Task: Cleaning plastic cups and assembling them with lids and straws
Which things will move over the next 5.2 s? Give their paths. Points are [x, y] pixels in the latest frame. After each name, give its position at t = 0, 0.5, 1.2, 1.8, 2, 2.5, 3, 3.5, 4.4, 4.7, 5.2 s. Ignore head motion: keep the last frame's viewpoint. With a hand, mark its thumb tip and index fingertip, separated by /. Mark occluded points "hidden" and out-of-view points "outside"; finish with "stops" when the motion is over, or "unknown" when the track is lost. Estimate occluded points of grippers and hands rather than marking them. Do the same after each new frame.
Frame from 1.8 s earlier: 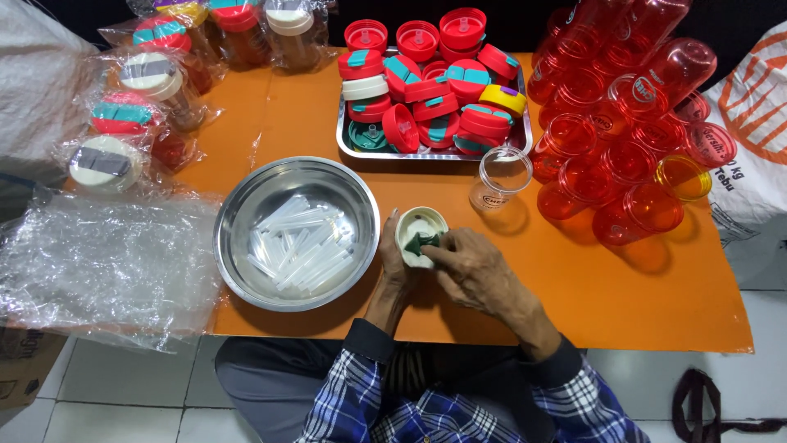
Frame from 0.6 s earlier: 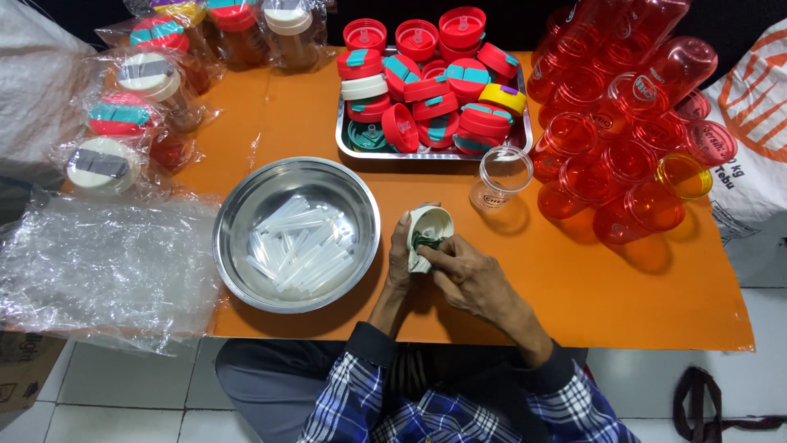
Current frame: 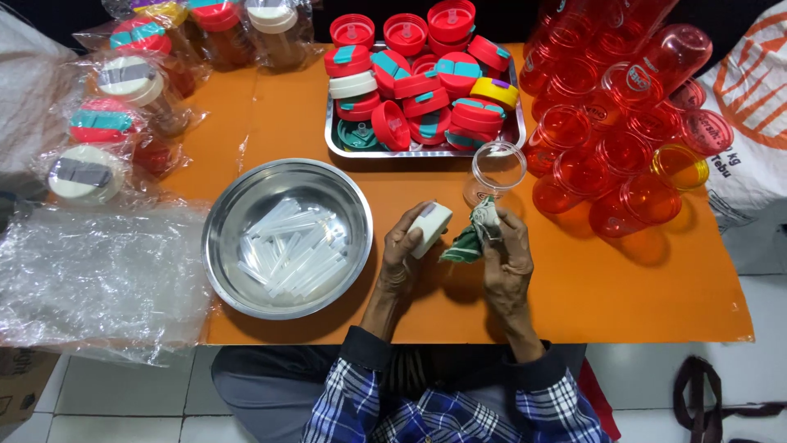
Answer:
white lid with grey flaps: [428, 229] [432, 230] [423, 231] [404, 238] [423, 245] [418, 238] [414, 235] [418, 228] [420, 239] [420, 233] [410, 235]
green and white patterned cloth: [473, 236] [463, 228] [422, 231] [412, 228] [430, 206] [437, 203] [418, 234] [437, 209] [410, 196] [441, 204] [410, 225]
left hand: [419, 230]/[428, 201] [423, 225]/[431, 215] [390, 210]/[433, 203] [387, 221]/[427, 218] [386, 222]/[427, 216] [387, 219]/[422, 208] [397, 215]/[433, 207] [384, 211]/[418, 211] [409, 212]/[433, 203] [380, 222]/[421, 208] [394, 207]/[432, 201]
right hand: [486, 237]/[492, 215] [461, 236]/[477, 213] [423, 258]/[416, 234] [405, 250]/[401, 233] [438, 217]/[429, 213] [446, 226]/[440, 211] [411, 261]/[396, 240] [447, 233]/[438, 213] [423, 205]/[413, 197] [450, 221]/[445, 203] [405, 260]/[391, 236]

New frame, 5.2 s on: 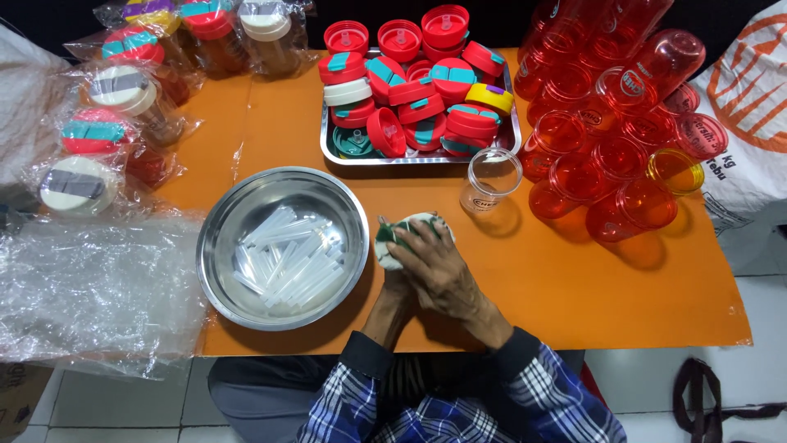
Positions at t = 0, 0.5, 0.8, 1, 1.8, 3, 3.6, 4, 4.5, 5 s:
white lid with grey flaps: [406, 244] [424, 242] [426, 241] [427, 241] [418, 238] [420, 239] [420, 239] [420, 239] [412, 233] [402, 222]
green and white patterned cloth: [406, 234] [455, 241] [513, 259] [519, 259] [523, 251] stops
left hand: [389, 217]/[427, 210] [431, 236]/[419, 216] [463, 249]/[429, 216] [464, 252]/[431, 219] [422, 269]/[395, 230] [298, 273]/[290, 249] [298, 273]/[289, 245] [374, 261]/[346, 231] [429, 255]/[402, 218] [418, 232]/[399, 208]
right hand: [401, 269]/[386, 245] [470, 240]/[457, 232] [535, 238]/[533, 239] [542, 242]/[553, 236] [426, 258]/[422, 245] [303, 231]/[297, 226] [300, 228]/[300, 224] [343, 193]/[338, 182] [419, 211]/[419, 203] [406, 213]/[404, 205]

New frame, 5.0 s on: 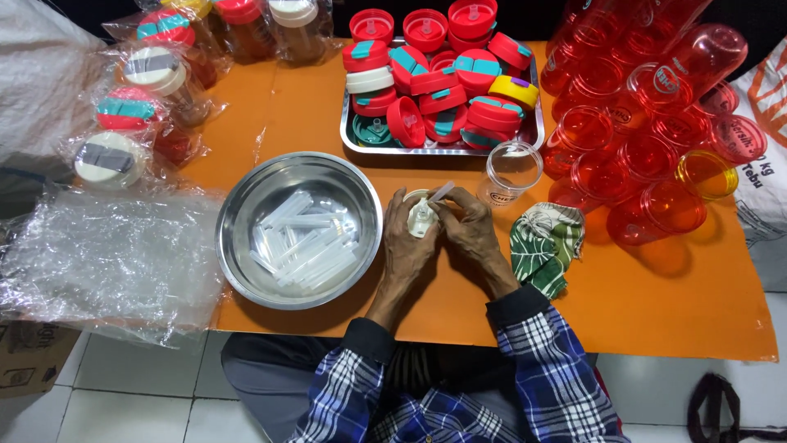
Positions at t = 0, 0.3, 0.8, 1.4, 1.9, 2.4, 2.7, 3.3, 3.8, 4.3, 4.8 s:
left hand: [437, 225]/[419, 199] [428, 222]/[424, 209] [430, 216]/[426, 212] [431, 213]/[429, 212] [425, 217]/[427, 213] [432, 208]/[431, 210] [433, 209]/[431, 210] [432, 213]/[429, 212] [428, 213]/[428, 211] [428, 214]/[426, 209] [431, 217]/[409, 194]

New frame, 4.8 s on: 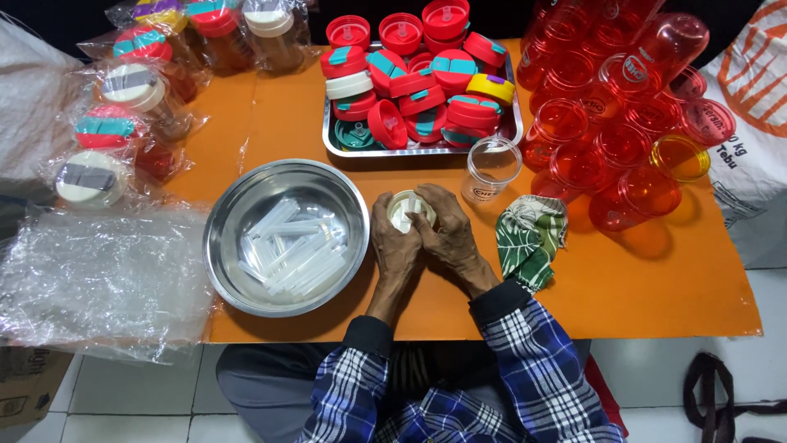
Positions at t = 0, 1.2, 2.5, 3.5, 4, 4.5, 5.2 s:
white lid with grey flaps: [411, 212] [424, 233] [399, 256] [403, 263] [416, 268] [416, 264] [422, 269]
green and white patterned cloth: [530, 239] [529, 231] [444, 249] [438, 236] [451, 234] [474, 236] [504, 211]
translucent plastic straw: [417, 208] [436, 211] [430, 222] [428, 244] [427, 254] [436, 244] [450, 247]
left hand: [416, 216]/[393, 194] [439, 256]/[400, 207] [415, 283]/[375, 233] [395, 271]/[390, 233] [384, 259]/[412, 245] [423, 282]/[394, 237] [423, 292]/[399, 240]
right hand: [411, 211]/[417, 190] [505, 242]/[533, 218] [480, 289]/[464, 255] [446, 270]/[437, 250] [474, 259]/[460, 239] [489, 273]/[485, 241] [510, 222]/[508, 219]

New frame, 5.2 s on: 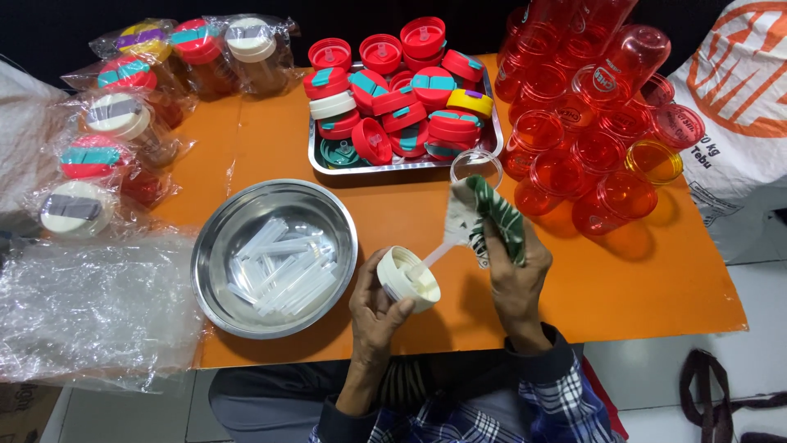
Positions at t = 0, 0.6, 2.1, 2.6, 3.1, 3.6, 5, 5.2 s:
white lid with grey flaps: [408, 279] [405, 277] [405, 270] [398, 270] [399, 267] [382, 245] [435, 175] [431, 177]
green and white patterned cloth: [484, 219] [459, 237] [442, 234] [485, 252] [496, 259] stops
translucent plastic straw: [434, 256] [435, 248] [419, 253] [427, 244] [429, 242] [416, 218] hidden hidden
clear plastic cup: [475, 175] [475, 175] [475, 175] [475, 175] [475, 175] [475, 175] [436, 201] [433, 205]
left hand: [410, 302]/[384, 252] [382, 270]/[400, 256] [428, 296]/[382, 248] [422, 293]/[379, 250] [420, 289]/[378, 247] [401, 264]/[356, 219] [450, 204]/[438, 147] [456, 212]/[416, 127]
right hand: [490, 229]/[489, 226] [455, 238]/[459, 253] [466, 263]/[450, 228] [483, 242]/[492, 259] [501, 243]/[531, 229] [440, 202]/[490, 148] [409, 208]/[461, 152] [416, 209]/[460, 155]

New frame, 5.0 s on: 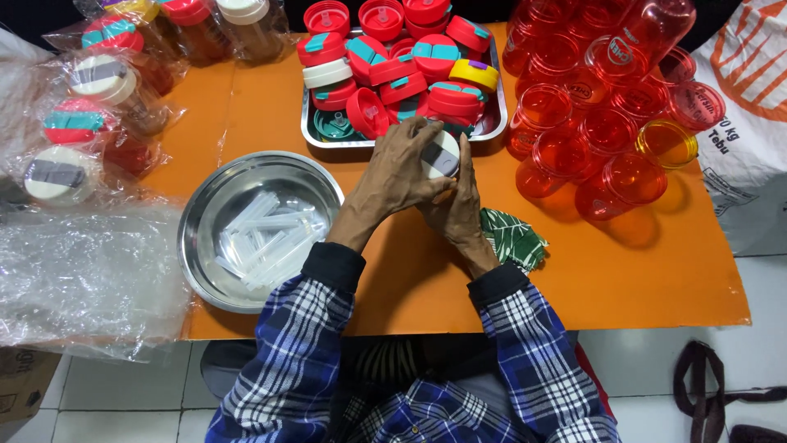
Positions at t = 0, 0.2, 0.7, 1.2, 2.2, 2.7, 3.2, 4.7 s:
white lid with grey flaps: [438, 154] [432, 156] [429, 158] [420, 158] [421, 157] [418, 157] [418, 152] [422, 161]
clear plastic cup: [438, 182] [434, 186] [422, 183] stops
left hand: [452, 186]/[442, 124] [458, 195]/[418, 101] [450, 189]/[403, 143] [450, 189]/[414, 163] [458, 191]/[406, 148] [449, 182]/[405, 144] [446, 182]/[408, 150] [453, 186]/[406, 151]
right hand: [409, 189]/[466, 130] [416, 190]/[465, 133] [463, 215]/[464, 150] [400, 184]/[426, 137] [428, 192]/[410, 139] [414, 183]/[416, 140] [401, 167]/[436, 151] [442, 201]/[406, 135]

